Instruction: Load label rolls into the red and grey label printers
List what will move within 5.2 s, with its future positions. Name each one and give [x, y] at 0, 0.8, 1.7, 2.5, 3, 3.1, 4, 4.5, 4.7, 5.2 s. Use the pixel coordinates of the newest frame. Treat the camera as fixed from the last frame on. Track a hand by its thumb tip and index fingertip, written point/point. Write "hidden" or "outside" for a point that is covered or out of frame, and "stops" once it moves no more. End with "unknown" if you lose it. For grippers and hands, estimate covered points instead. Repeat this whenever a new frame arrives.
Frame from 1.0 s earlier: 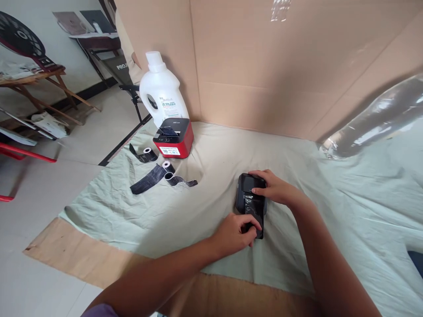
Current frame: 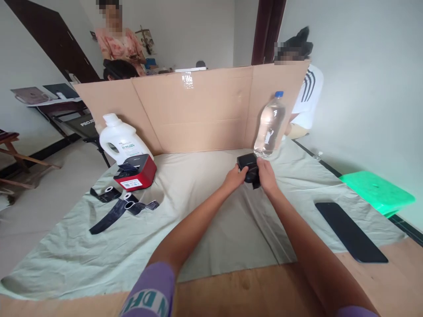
dark grey label printer: [249, 168] [281, 170] [282, 164] stops
red label printer with black lid: [136, 173] [136, 173] [137, 171] [208, 195] stops
glossy black label roll: [253, 177] [286, 174] stops
left hand: [247, 167]/[245, 169] [273, 163]/[264, 162] [125, 171]/[128, 168] [196, 219]/[188, 193] [195, 218]/[192, 202] stops
right hand: [260, 157]/[254, 160] [291, 158]/[286, 163] [127, 181]/[147, 155] [203, 218]/[220, 186] [203, 217]/[221, 184] [204, 217]/[221, 184] [205, 218]/[220, 186] [210, 213]/[222, 183] [223, 191]/[221, 175] [207, 190]/[203, 192]

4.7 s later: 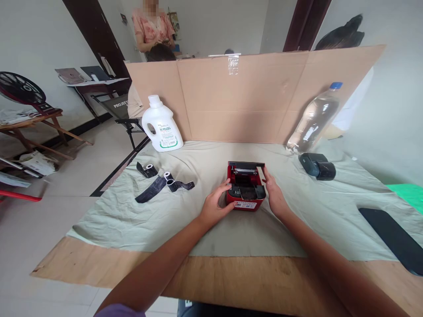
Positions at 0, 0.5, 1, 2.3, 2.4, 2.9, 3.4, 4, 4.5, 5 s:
red label printer with black lid: [246, 187] [246, 185] [245, 186] [247, 180] [247, 180] [244, 179] [244, 179] [240, 180] [244, 181] [245, 182]
black marbled label roll: [147, 170] [147, 170] [147, 170] [147, 170] [147, 170] [147, 170] [147, 170] [145, 170] [141, 153] [184, 166]
black label roll with white core: hidden hidden [234, 170] [171, 163] [172, 162] [170, 162] stops
right hand: [268, 180]/[262, 164] [243, 179]/[238, 180] [233, 170]/[232, 168] [174, 163]/[173, 159] [174, 163]/[174, 160] [172, 161]/[169, 153] [167, 158]/[164, 157] [149, 171]/[147, 167] [139, 149]/[145, 150] unknown

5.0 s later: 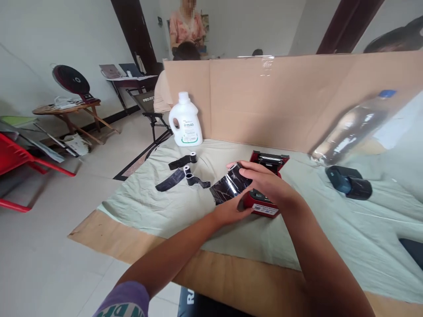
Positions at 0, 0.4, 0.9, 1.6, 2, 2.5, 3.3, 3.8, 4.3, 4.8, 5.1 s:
red label printer with black lid: [266, 188] [267, 191] [269, 183] [268, 185] [269, 186] [269, 188] [267, 189] [265, 190] [265, 190] [266, 190] [252, 176]
black marbled label roll: [208, 162] [252, 180] [267, 195] [263, 194] [268, 196] [270, 205] [269, 208] [269, 208] [269, 208] [269, 208] [249, 191]
black label roll with white core: [188, 159] [188, 159] [188, 159] [188, 159] [188, 159] [188, 159] [188, 159] [193, 156] [171, 159] [167, 169] [167, 169]
left hand: [254, 210]/[254, 190] [248, 206]/[244, 192] [253, 216]/[262, 205] [258, 209]/[268, 205] [261, 209]/[270, 210] [260, 216]/[270, 216] [256, 202]/[255, 184] [198, 157]/[197, 150] [178, 157]/[175, 155] [247, 179]/[245, 170] [239, 170]/[238, 159]

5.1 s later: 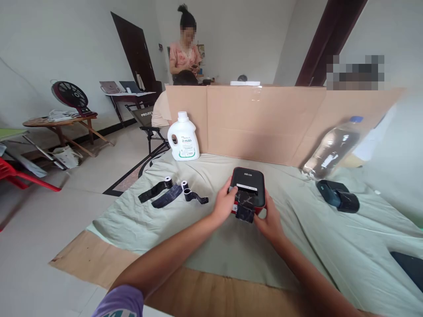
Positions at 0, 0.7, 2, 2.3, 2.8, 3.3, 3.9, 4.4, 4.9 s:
dark grey label printer: [336, 195] [336, 195] [330, 192] [312, 190] [252, 197] [253, 203] [251, 205] stops
red label printer with black lid: [249, 191] [191, 160] [192, 164] stops
black marbled label roll: [246, 207] [185, 166] stops
glossy black label roll: [348, 203] hidden hidden hidden [255, 204] [256, 212] stops
left hand: [236, 185]/[235, 174] [181, 156]/[182, 150] [247, 250]/[254, 231] [247, 250]/[254, 231] [245, 249]/[252, 231] [241, 217]/[245, 216] [242, 197]/[245, 197] [243, 198]/[245, 201] [242, 201]/[242, 203]
right hand: [251, 208]/[261, 186] [191, 168]/[199, 153] [327, 195]/[353, 190] [305, 197]/[332, 185] [246, 204]/[265, 187] [256, 220]/[265, 197] [267, 218]/[270, 201] [266, 221]/[270, 203] [268, 218]/[272, 201]

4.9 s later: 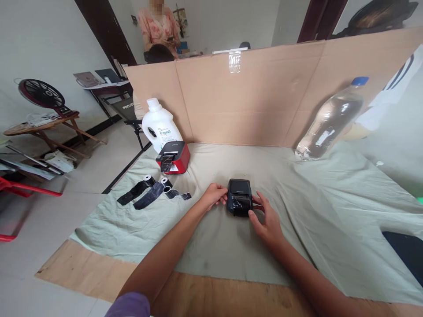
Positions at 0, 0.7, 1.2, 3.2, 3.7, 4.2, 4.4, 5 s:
thin black label roll: [172, 193] [172, 193] [172, 193] [172, 193] [169, 190] [223, 189] [243, 188] [240, 191]
glossy black label roll: [241, 204] [241, 205] [241, 202] [182, 179] [176, 183] stops
left hand: [227, 192]/[226, 195] [227, 190]/[230, 186] [230, 186]/[230, 175] unknown
right hand: [251, 210]/[256, 191] [246, 210]/[253, 189] [247, 210]/[254, 188] [179, 177]/[180, 174] [166, 193]/[163, 192] [223, 182]/[227, 180] [247, 179]/[248, 178] [245, 180]/[242, 179]

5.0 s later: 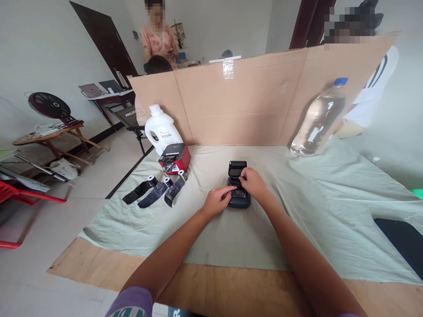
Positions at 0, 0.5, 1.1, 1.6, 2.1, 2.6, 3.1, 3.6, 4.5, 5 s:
dark grey label printer: [239, 189] [239, 192] [239, 192] [239, 191] [238, 192] [238, 192] [239, 192] [238, 192] [236, 188] [282, 177]
left hand: [230, 193]/[236, 189] [231, 197]/[239, 194] [232, 197]/[237, 189] [231, 195]/[237, 192] [229, 192]/[233, 192] [226, 189]/[230, 188] [225, 190]/[231, 188] [225, 190]/[232, 190] [225, 189]/[232, 185] [237, 202]/[239, 190]
right hand: [242, 177]/[240, 176] [240, 185]/[237, 182] [242, 184]/[238, 176] [243, 186]/[237, 175] [242, 186]/[237, 177] [245, 185]/[241, 176] [244, 186]/[241, 178] [243, 187]/[240, 178] [226, 201]/[245, 186] unknown

